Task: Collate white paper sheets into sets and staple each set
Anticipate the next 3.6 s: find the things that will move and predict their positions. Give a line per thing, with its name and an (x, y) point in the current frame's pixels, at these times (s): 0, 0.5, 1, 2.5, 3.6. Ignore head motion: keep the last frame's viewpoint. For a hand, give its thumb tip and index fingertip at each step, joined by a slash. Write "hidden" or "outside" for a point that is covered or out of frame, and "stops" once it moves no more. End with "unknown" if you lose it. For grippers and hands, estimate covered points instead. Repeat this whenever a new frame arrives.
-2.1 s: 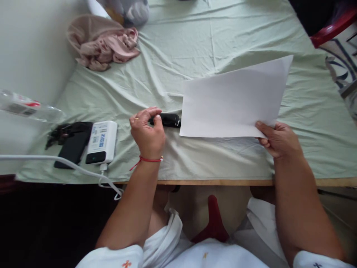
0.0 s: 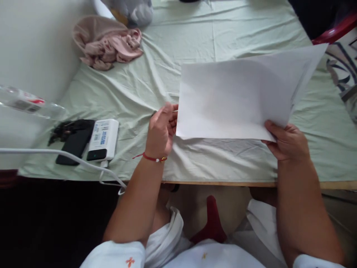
stack of white paper sheets: (237, 98) (240, 103) (247, 95) (245, 100) (255, 122)
left hand: (178, 102)/(182, 111) (199, 118)/(189, 123) (204, 121)/(187, 129) (195, 123)/(187, 111) (206, 133)/(204, 131)
right hand: (261, 122)/(270, 124) (267, 122)/(274, 121) (271, 120)/(279, 119) (267, 140)/(271, 134) (273, 134)/(282, 128)

